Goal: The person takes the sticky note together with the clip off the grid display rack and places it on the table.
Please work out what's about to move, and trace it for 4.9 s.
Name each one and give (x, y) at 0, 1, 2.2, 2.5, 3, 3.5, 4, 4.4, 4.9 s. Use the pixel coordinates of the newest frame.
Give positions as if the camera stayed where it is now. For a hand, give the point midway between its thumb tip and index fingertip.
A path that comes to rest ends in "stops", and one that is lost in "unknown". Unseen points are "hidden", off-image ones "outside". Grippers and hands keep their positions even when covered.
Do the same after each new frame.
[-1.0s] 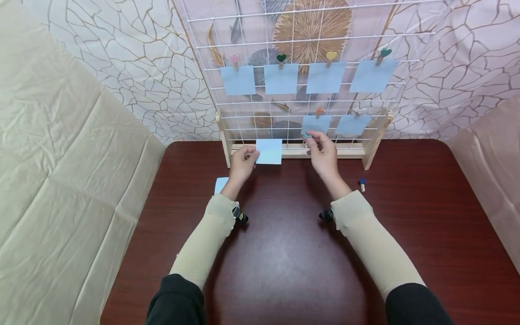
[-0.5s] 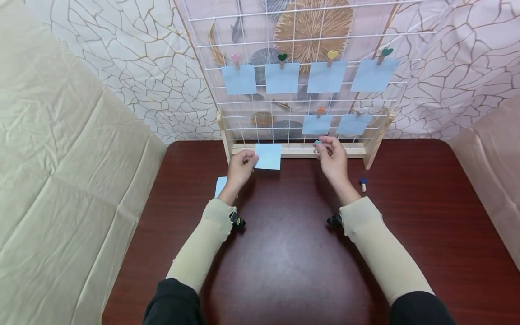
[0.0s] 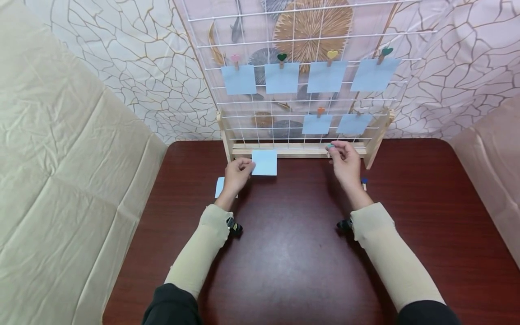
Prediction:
light blue sticky note: (264, 162) (264, 173) (256, 184) (256, 186) stops
teal heart wooden clip: (329, 149) (345, 157) (370, 168) (374, 171) (372, 179) (372, 182) stops
left hand: (260, 163) (257, 172) (250, 179) (250, 180) (249, 180) (251, 181) (252, 185) stops
right hand: (334, 145) (350, 155) (374, 162) (378, 166) (377, 172) stops

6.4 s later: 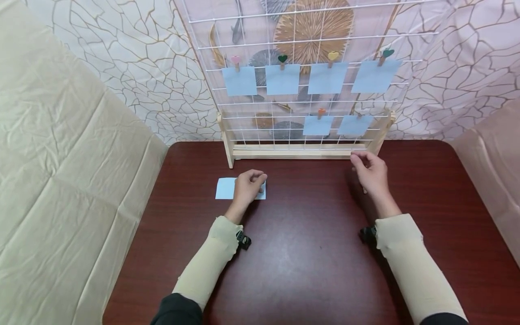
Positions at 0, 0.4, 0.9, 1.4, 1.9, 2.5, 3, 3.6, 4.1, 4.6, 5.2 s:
left hand: (271, 174) (276, 173) (282, 168) (286, 161) (292, 152) (301, 139) (304, 129) (308, 125) stops
right hand: (356, 155) (352, 151) (347, 145) (343, 136) (340, 122) (332, 110) (329, 108) stops

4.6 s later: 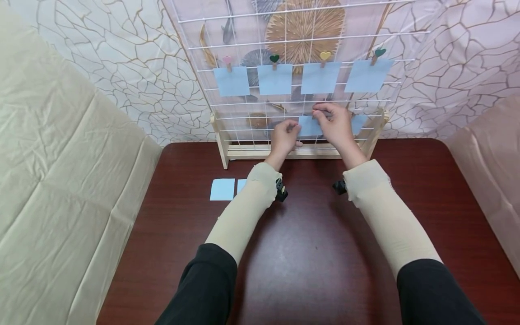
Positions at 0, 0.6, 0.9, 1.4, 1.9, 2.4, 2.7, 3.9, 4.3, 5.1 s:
light blue sticky note: (310, 126) (309, 127) (309, 128) (307, 133) (304, 138) (299, 145) (298, 149) (292, 160) (290, 163) (289, 172)
orange heart wooden clip: (314, 113) (315, 112) (317, 113) (322, 116) (326, 119) (325, 130) (326, 131) (339, 145) (347, 152) (359, 162)
left hand: (305, 125) (303, 126) (302, 128) (300, 132) (298, 137) (293, 144) (291, 148) (285, 159) (284, 162) (283, 170)
right hand: (318, 110) (320, 108) (322, 109) (326, 112) (330, 116) (330, 124) (331, 126) (344, 142) (353, 147) (364, 157)

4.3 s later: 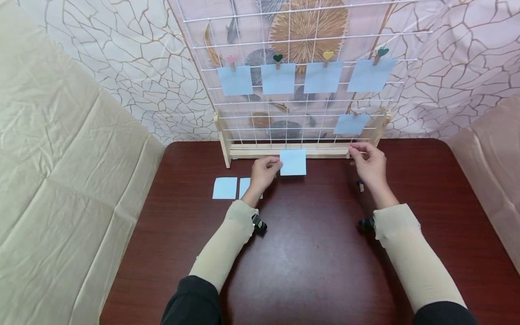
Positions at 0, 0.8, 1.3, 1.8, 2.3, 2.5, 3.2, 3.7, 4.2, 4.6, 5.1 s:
light blue sticky note: (292, 162) (291, 172) (285, 178) (282, 181) (281, 184) (281, 185) stops
orange heart wooden clip: (349, 152) (362, 162) (370, 168) (377, 172) (382, 177) (382, 179) (382, 184) stops
left hand: (287, 161) (285, 169) (279, 174) (277, 177) (275, 177) (274, 177) (274, 180) (269, 186) (270, 187) (272, 186) (279, 180)
right hand: (355, 147) (366, 156) (374, 160) (382, 165) (387, 169) (387, 172) (386, 175) (384, 178) (382, 177) (383, 175) (382, 169)

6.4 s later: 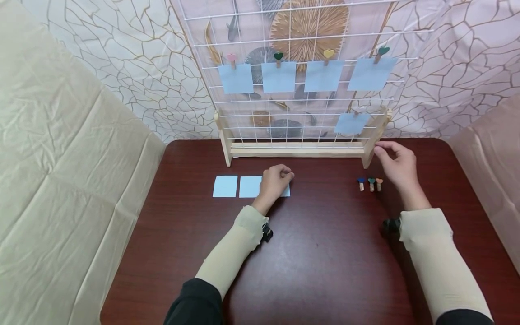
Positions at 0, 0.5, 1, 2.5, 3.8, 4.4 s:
left hand: (297, 172) (309, 164) (317, 160) (329, 138) (338, 129) (343, 129)
right hand: (379, 145) (378, 136) (376, 126) (369, 111) (362, 107) (361, 108)

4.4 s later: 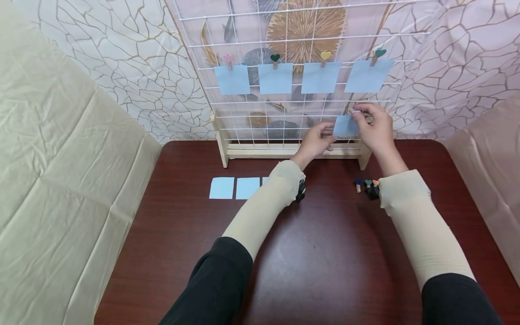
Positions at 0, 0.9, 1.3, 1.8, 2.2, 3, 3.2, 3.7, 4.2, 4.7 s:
light blue sticky note: (347, 126) (348, 127) (348, 130) (345, 140) (340, 147) (335, 157) (332, 158) (327, 164) (319, 171) (312, 177)
white heart wooden clip: (353, 111) (355, 115) (362, 113) (367, 121) (369, 129) (373, 143) (372, 146) (372, 155) (376, 162) (378, 166)
left hand: (340, 130) (341, 127) (339, 130) (335, 141) (330, 147) (325, 156) (323, 159) (318, 163) (311, 169) (305, 175)
right hand: (358, 110) (359, 112) (366, 109) (370, 115) (373, 122) (375, 137) (376, 142) (377, 150) (380, 157) (383, 161)

